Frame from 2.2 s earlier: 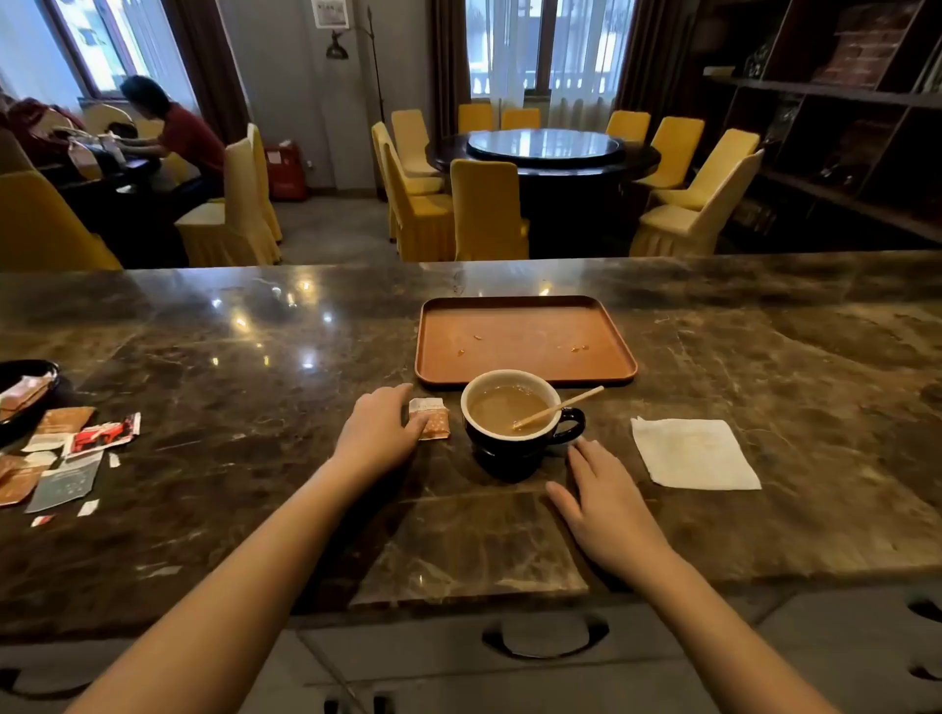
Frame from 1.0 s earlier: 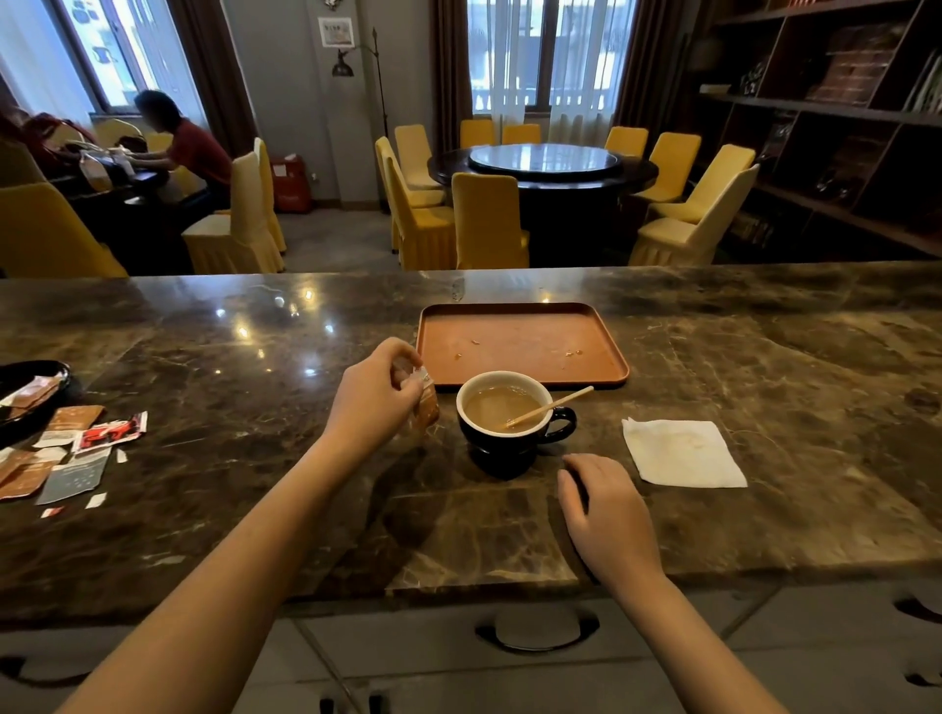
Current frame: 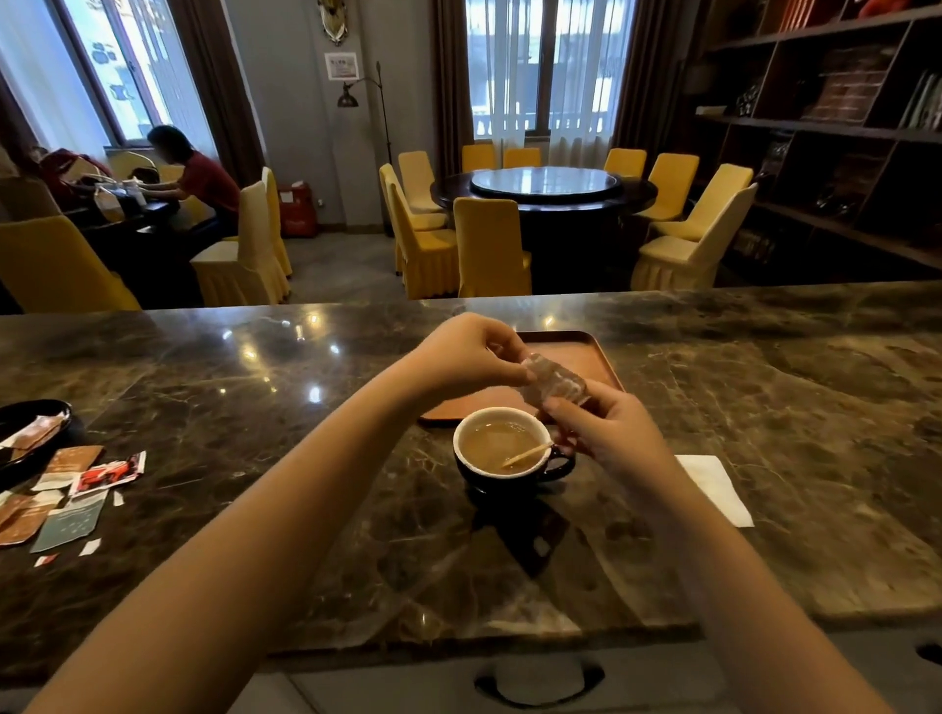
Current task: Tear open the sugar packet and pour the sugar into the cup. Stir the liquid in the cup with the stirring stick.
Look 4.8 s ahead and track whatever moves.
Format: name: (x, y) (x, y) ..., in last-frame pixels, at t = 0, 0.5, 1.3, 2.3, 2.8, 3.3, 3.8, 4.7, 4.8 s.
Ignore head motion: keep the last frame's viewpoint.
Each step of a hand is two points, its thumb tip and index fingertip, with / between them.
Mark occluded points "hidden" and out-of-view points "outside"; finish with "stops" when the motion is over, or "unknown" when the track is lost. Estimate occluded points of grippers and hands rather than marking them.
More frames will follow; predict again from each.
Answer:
small brown sugar packet: (553, 381) (526, 363) (511, 373) (512, 379) (517, 375) (509, 394) (463, 407) (395, 459) (391, 454)
wooden stirring stick: (539, 450) (539, 450) (539, 450) (539, 450) (539, 450) (539, 450) (539, 450) (520, 437) (527, 438)
left hand: (537, 372)/(535, 368) (517, 374)/(510, 381) (507, 385)/(497, 395) (514, 392)/(502, 402) (513, 387)/(501, 395) (493, 365)/(497, 395) (463, 385)/(466, 389) (391, 439)/(397, 442) (388, 431)/(393, 432)
right hand: (544, 396)/(534, 393) (533, 370)/(525, 374) (519, 378)/(517, 382) (520, 383)/(521, 389) (524, 382)/(524, 384) (516, 401)/(511, 384) (581, 419)/(591, 377) (525, 409)/(516, 421) (527, 408)/(519, 422)

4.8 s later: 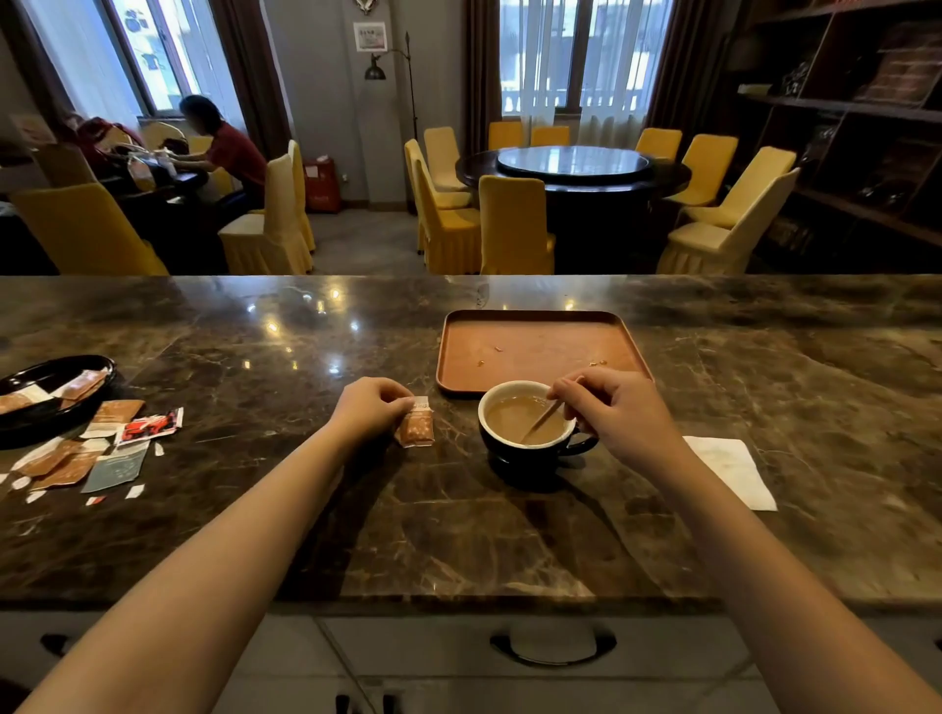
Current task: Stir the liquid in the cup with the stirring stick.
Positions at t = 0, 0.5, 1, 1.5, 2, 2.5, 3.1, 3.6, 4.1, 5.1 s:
wooden stirring stick: (553, 409) (571, 411) (566, 407) (554, 415) (553, 395) (572, 403) (543, 416) (563, 392) (550, 411) (603, 383)
left hand: (413, 400)/(417, 401) (447, 459)/(403, 414) (432, 463)/(388, 423) stops
right hand: (555, 380)/(546, 393) (564, 402)/(556, 405) (575, 394)/(565, 395) (553, 390)/(546, 408) (559, 375)/(551, 387) (572, 368)/(573, 391) (549, 394)/(541, 402) (566, 360)/(565, 375) (551, 384)/(547, 402) (634, 338)/(620, 357)

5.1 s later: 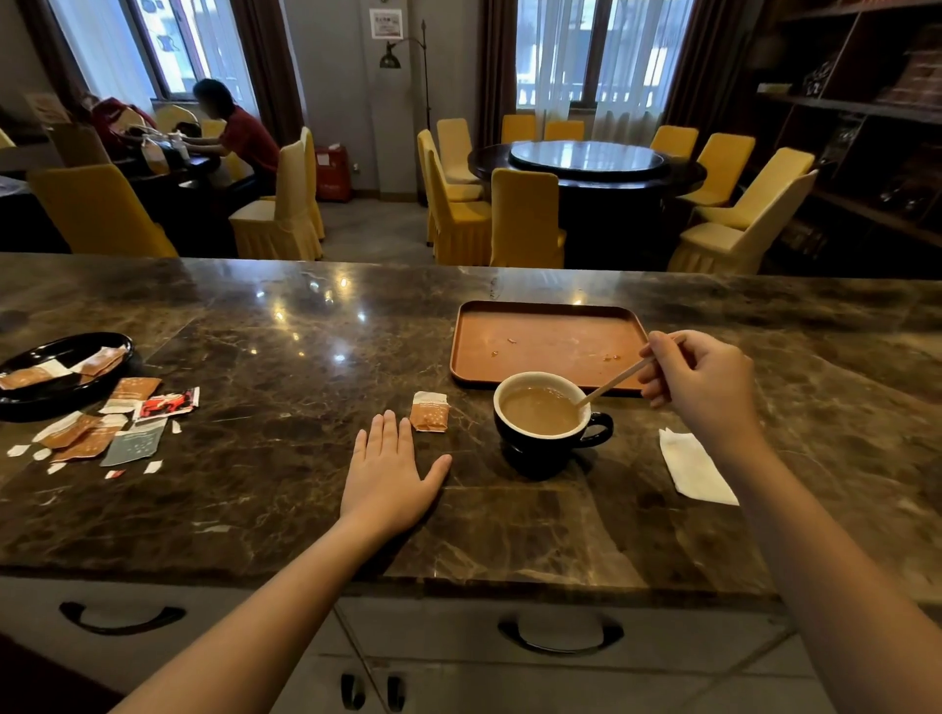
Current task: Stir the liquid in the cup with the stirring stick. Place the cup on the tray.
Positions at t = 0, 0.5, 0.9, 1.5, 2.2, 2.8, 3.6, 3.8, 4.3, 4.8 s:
wooden stirring stick: (623, 375) (653, 393) (639, 397) (688, 431) (694, 486) (690, 501) (704, 532) stops
black cup with white rim: (540, 421) (540, 421) (540, 421) (540, 421) (540, 421) (540, 421) (541, 420) (542, 420) (551, 412) (569, 351)
left hand: (447, 452)/(403, 410) (446, 453)/(403, 410) (447, 453)/(402, 410) (446, 452)/(403, 411) (446, 453)/(401, 412) (446, 454)/(400, 413) (447, 454)/(403, 413) (446, 453)/(402, 412) (444, 453)/(401, 412) (431, 390)/(410, 360)
right hand: (656, 332)/(640, 350) (700, 362)/(678, 375) (683, 385)/(662, 388) (737, 445)/(716, 431) (722, 535)/(721, 506) (710, 550)/(705, 532) (587, 400)/(582, 430) (586, 400)/(583, 436) (595, 400)/(593, 429) (611, 346)/(616, 373)

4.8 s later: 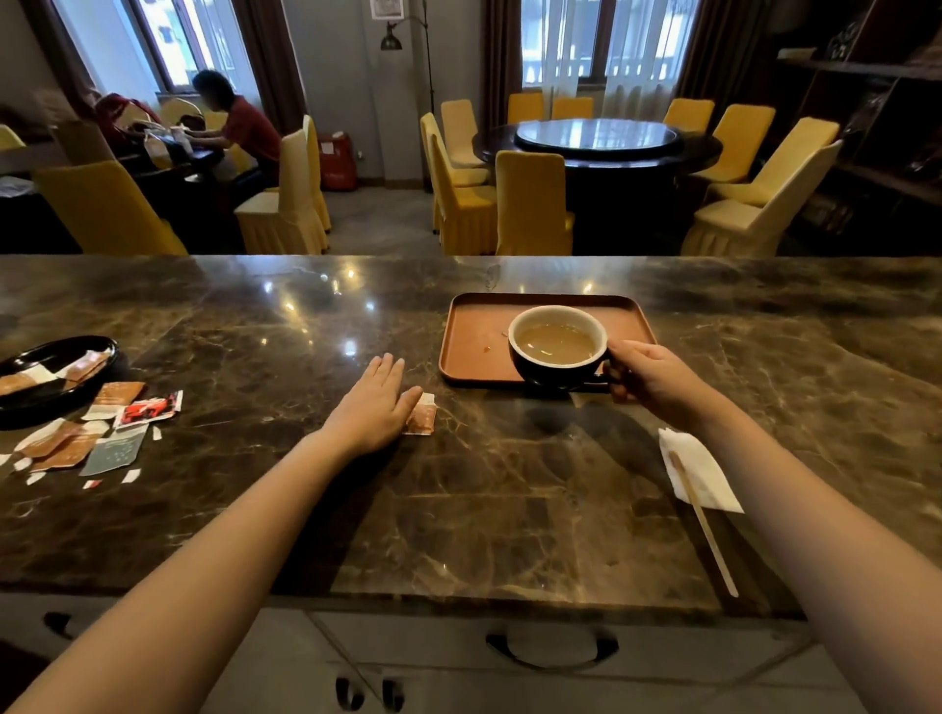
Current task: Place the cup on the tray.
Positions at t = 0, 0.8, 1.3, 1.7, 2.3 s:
black cup with white rim: (558, 347) (545, 310) stops
left hand: (418, 390)/(397, 357) (418, 361)/(401, 335) stops
right hand: (604, 341)/(609, 370) (579, 300)/(570, 325) (575, 301)/(563, 324) (577, 305)/(571, 333) (583, 302)/(578, 322)

